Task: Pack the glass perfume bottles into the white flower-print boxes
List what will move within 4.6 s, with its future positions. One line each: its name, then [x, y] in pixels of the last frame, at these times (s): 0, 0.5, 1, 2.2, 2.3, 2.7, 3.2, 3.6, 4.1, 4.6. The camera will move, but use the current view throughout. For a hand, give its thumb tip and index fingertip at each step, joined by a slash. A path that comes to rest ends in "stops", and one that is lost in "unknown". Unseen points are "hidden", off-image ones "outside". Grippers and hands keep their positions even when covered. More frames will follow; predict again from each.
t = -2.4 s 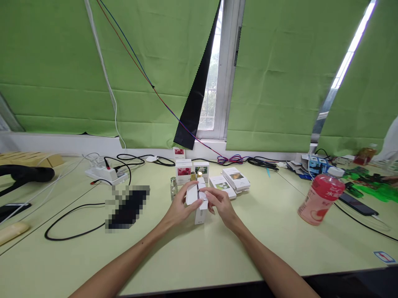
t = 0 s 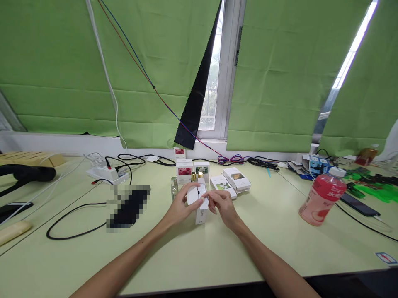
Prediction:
white box with green flower print: [200, 204] [200, 204] [201, 204] [202, 197] stops
left hand: [203, 197]/[202, 187] [202, 197]/[201, 187] [203, 204]/[201, 186] [198, 194]/[194, 177] [197, 192]/[194, 178] [193, 186]/[189, 180] [192, 187]/[191, 185] [198, 192]/[195, 186] [199, 195]/[198, 186] [200, 196]/[198, 187]
right hand: [210, 192]/[202, 197] [209, 192]/[201, 198] [214, 184]/[209, 186] [212, 185]/[211, 193] [211, 186]/[210, 191] [209, 188]/[211, 189] [216, 185]/[218, 184] [218, 185]/[216, 188] [217, 185]/[214, 185] [216, 184]/[213, 186]

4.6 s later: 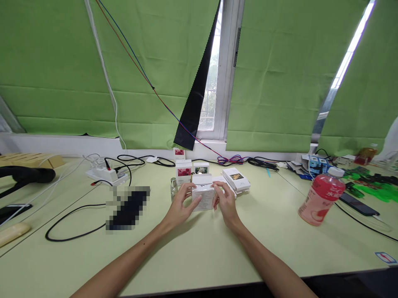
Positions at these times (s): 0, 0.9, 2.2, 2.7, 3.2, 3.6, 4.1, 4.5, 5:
left hand: [199, 197]/[198, 188] [197, 196]/[198, 190] [195, 194]/[196, 189] [196, 193]/[195, 186] stops

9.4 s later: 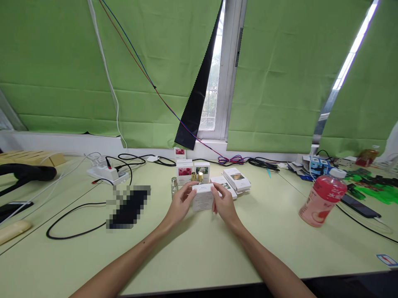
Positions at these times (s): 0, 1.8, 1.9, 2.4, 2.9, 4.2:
white box with green flower print: [203, 197] [201, 201] [202, 201] [202, 201] [203, 198] [211, 187]
left hand: [197, 189]/[199, 184] [204, 208]/[207, 190] [204, 209]/[207, 190] [205, 213]/[206, 188] [202, 212]/[205, 184] [201, 203]/[204, 201]

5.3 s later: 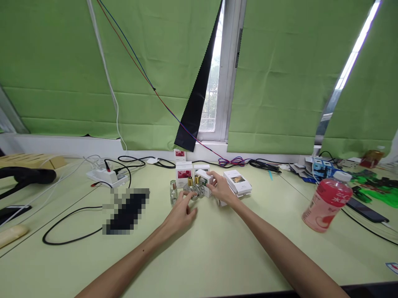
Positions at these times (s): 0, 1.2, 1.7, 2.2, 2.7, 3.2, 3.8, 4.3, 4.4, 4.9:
left hand: [196, 208]/[199, 196] [186, 192]/[187, 187] [180, 193]/[168, 180] [186, 197]/[174, 182] [192, 197]/[177, 181] [190, 197]/[177, 180] [186, 197]/[177, 180] [187, 192]/[176, 177] [185, 190]/[178, 178] [196, 200]/[194, 189]
right hand: [208, 185]/[205, 174] [211, 184]/[201, 170] [204, 187]/[201, 177] [200, 194]/[197, 183] [195, 199]/[195, 185] [201, 198]/[200, 185] [204, 197]/[202, 185] [193, 203]/[200, 182] [193, 203]/[200, 183] [212, 189]/[209, 180]

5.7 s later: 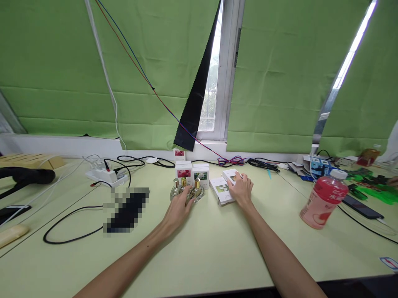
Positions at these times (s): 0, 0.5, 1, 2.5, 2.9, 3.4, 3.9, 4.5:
white box with yellow flower print: [234, 177] [230, 172] [195, 189] [194, 218] [191, 221] stops
left hand: [194, 198]/[194, 188] [194, 197]/[194, 187] [168, 182]/[171, 181] [202, 234]/[209, 206] [200, 233]/[209, 207] [201, 228]/[209, 205] [201, 227]/[209, 206] [201, 224]/[205, 200]
right hand: [230, 180]/[236, 173] [227, 175]/[232, 167] [195, 202]/[197, 182] [204, 192]/[200, 175] [204, 194]/[199, 176] [203, 196]/[200, 177] [205, 198]/[196, 180] [205, 196]/[201, 179]

